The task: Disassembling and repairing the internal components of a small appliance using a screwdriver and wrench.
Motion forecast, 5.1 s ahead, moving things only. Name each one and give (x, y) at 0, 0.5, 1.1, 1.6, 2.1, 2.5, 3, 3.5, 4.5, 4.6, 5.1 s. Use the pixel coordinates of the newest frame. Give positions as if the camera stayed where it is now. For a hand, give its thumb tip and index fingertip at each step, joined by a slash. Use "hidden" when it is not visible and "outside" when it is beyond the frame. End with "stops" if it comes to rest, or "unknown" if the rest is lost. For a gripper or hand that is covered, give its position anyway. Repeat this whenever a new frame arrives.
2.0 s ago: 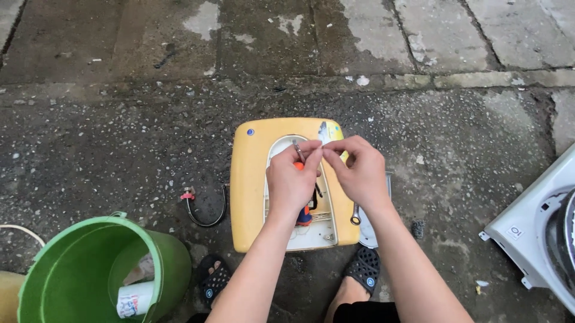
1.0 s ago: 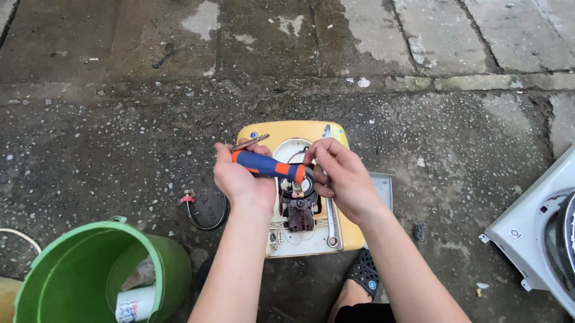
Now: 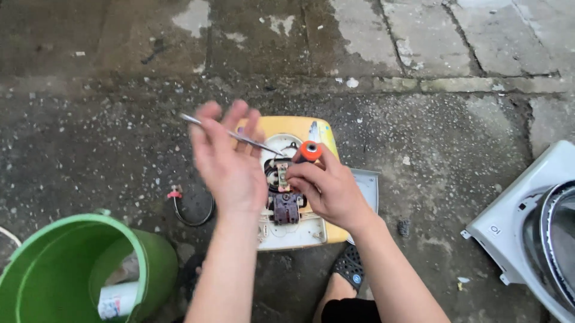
blue and orange screwdriver handle: (308, 154) (300, 172) (315, 162) (291, 189) (295, 188) (294, 194) (296, 180) (299, 181) (312, 186) (312, 188) (286, 200)
metal screwdriver shaft: (234, 135) (242, 130) (290, 160) (278, 186) (283, 185) (278, 167) (272, 140) (278, 149) (259, 130) (256, 134) (259, 116)
steel wrench: hidden hidden (382, 197) (367, 202) (365, 197) hidden hidden hidden (343, 208) (334, 210) (360, 196)
left hand: (201, 118)/(212, 108) (217, 114)/(226, 91) (280, 168)/(287, 160) (265, 180)/(268, 195) (272, 183)/(273, 187) (276, 182)/(281, 187) (264, 127)/(248, 91) (275, 131)/(273, 129) (271, 146)/(284, 137) (272, 150)/(285, 139) (264, 144)/(284, 138)
right hand: (292, 176)/(286, 175) (291, 196)/(286, 186) (305, 185)/(309, 183) (291, 212)/(295, 209) (294, 209)/(298, 207) (289, 219)/(288, 221) (286, 203)/(280, 202) (283, 202)/(279, 195) (328, 151)/(319, 158) (331, 150)/(327, 159) (366, 155)/(372, 152)

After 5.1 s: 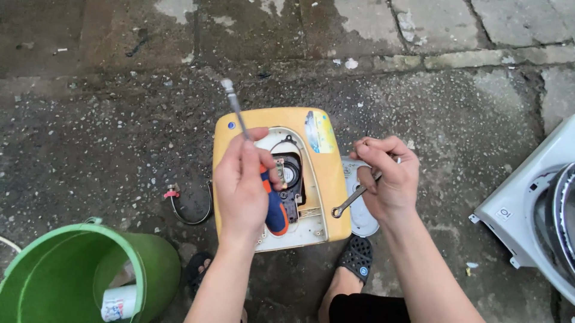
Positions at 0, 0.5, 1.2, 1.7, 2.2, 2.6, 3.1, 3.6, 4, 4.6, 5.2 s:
blue and orange screwdriver handle: (274, 205) hidden hidden hidden (305, 264) (249, 254) (220, 275) (220, 245) (229, 183) (222, 192) (225, 190)
metal screwdriver shaft: (238, 112) (338, 168) (332, 164) (332, 177) (314, 170) (296, 168) (273, 165) (248, 163) (246, 125) (234, 155) (238, 160)
steel wrench: (357, 193) (343, 187) (345, 200) (352, 202) (343, 201) (317, 188) (293, 185) (318, 172) (318, 162) (343, 151) (338, 149)
left hand: (246, 144)/(269, 135) (323, 197)/(335, 201) (313, 192)/(332, 192) (324, 193)/(330, 185) (310, 175)/(315, 169) (251, 142)/(267, 144) (225, 142)/(249, 144) (256, 129)/(267, 139) (253, 99)/(259, 106) (240, 140)/(245, 144) (247, 143)/(252, 147)
right hand: (362, 147)/(368, 144) (350, 133)/(346, 129) (346, 137)/(341, 137) (338, 158)/(334, 163) (313, 155)/(309, 157) (254, 145)/(253, 134) (227, 138)/(231, 137) (252, 136)/(253, 126) (265, 111)/(262, 82) (288, 143)/(286, 134) (290, 150)/(284, 145)

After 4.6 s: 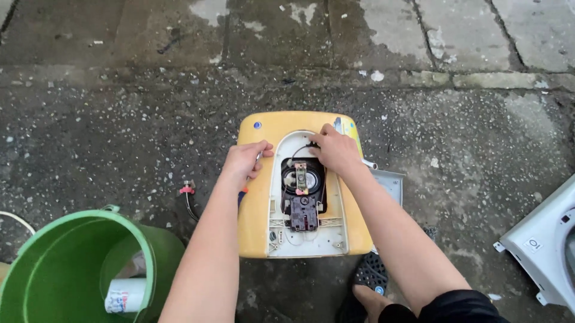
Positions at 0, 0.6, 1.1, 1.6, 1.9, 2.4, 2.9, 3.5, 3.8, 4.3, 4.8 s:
steel wrench: (368, 164) (365, 161) (357, 173) (359, 177) (360, 177) (357, 164) (364, 176) (383, 206) (382, 208) (380, 206) (369, 198)
black wire with terminal: (312, 144) hidden hidden hidden hidden hidden (310, 177) (313, 189) (313, 184) (316, 182) (304, 191)
right hand: (312, 151)/(311, 142) (315, 158)/(309, 153) (315, 181)/(303, 187) (304, 183)/(304, 183) (304, 181)/(302, 178) (304, 176)/(306, 178) (317, 176)/(315, 177) (333, 196)/(321, 189) (333, 196)/(321, 190) (319, 181)/(324, 181) (310, 189)/(310, 191)

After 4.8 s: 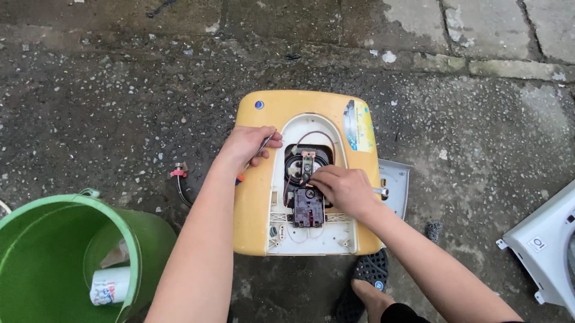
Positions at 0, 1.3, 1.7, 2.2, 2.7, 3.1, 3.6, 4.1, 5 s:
blue and orange screwdriver handle: (239, 179) (239, 180) (235, 178) (236, 179) (237, 179) (237, 179) (201, 176) (212, 137) (235, 132)
black wire with terminal: (307, 180) (316, 160) (313, 179) (309, 180) (306, 180) (308, 182) stops
left hand: (274, 131)/(279, 137) (273, 131)/(279, 138) (274, 130)/(278, 137) (274, 132)/(279, 139) (274, 132)/(280, 139) (275, 132)/(280, 139) (294, 171)/(301, 174) (289, 174)/(287, 174) (304, 166)/(301, 176)
right hand: (314, 179)/(314, 181) (319, 159)/(321, 156) (315, 176)/(314, 174) (314, 180)/(312, 175) (311, 178)/(308, 176) (316, 185)/(309, 185) (313, 188)/(307, 180) (312, 192)/(311, 180) (318, 191)/(315, 189)

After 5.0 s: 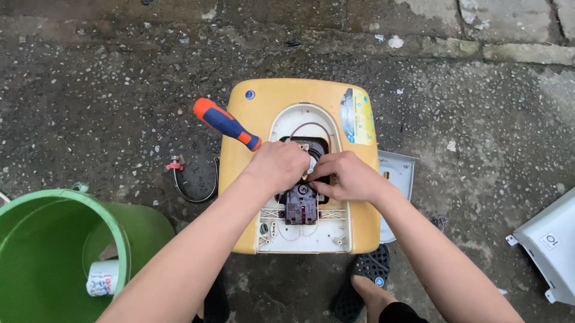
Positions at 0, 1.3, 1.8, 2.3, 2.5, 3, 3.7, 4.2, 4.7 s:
blue and orange screwdriver handle: (226, 124) (207, 120) (200, 143) (213, 148) (208, 146) (249, 174) hidden hidden hidden
metal screwdriver shaft: hidden hidden hidden hidden hidden (298, 144) (299, 136) (285, 122) (281, 122)
black wire with terminal: (305, 178) (305, 178) (305, 177) (305, 177) (308, 174) (314, 169) (311, 164) (317, 163) hidden
left hand: (299, 159)/(296, 169) (294, 158)/(291, 164) (283, 156)/(281, 160) (296, 170)/(291, 164) (296, 163)/(290, 160) (310, 161)/(305, 168) (305, 155)/(300, 158) (294, 143)/(294, 147) (290, 146)/(287, 146)
right hand: (312, 186)/(309, 184) (311, 185)/(309, 180) (312, 186)/(308, 184) (312, 183)/(307, 182) (314, 175)/(310, 172) (330, 174)/(324, 167) (320, 167)/(317, 163) (320, 168)/(317, 162) (299, 202)/(301, 180)

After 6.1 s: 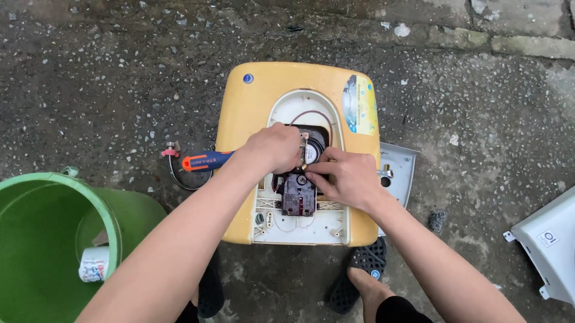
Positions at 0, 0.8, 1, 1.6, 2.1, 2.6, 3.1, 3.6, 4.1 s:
blue and orange screwdriver handle: (208, 161) (213, 158) (218, 148) (221, 143) (222, 143) (220, 145) (302, 155) (324, 75) (282, 154)
steel wrench: (385, 173) (384, 171) (385, 170) (385, 171) (385, 171) (385, 173) (376, 172) (363, 170) hidden
left hand: (296, 159)/(292, 159) (300, 162)/(294, 156) (300, 164)/(294, 158) (293, 163)/(297, 157) (296, 161)/(303, 155) (294, 158)/(304, 151) (354, 37)/(343, 55) (356, 128)/(346, 34) (303, 168)/(283, 127)
right hand: (309, 176)/(306, 172) (310, 174)/(307, 172) (311, 174)/(308, 172) (312, 174)/(312, 175) (311, 174)/(310, 173) (310, 173)/(309, 170) (293, 170)/(301, 154) (310, 80)/(305, 103) (322, 151)/(320, 148)

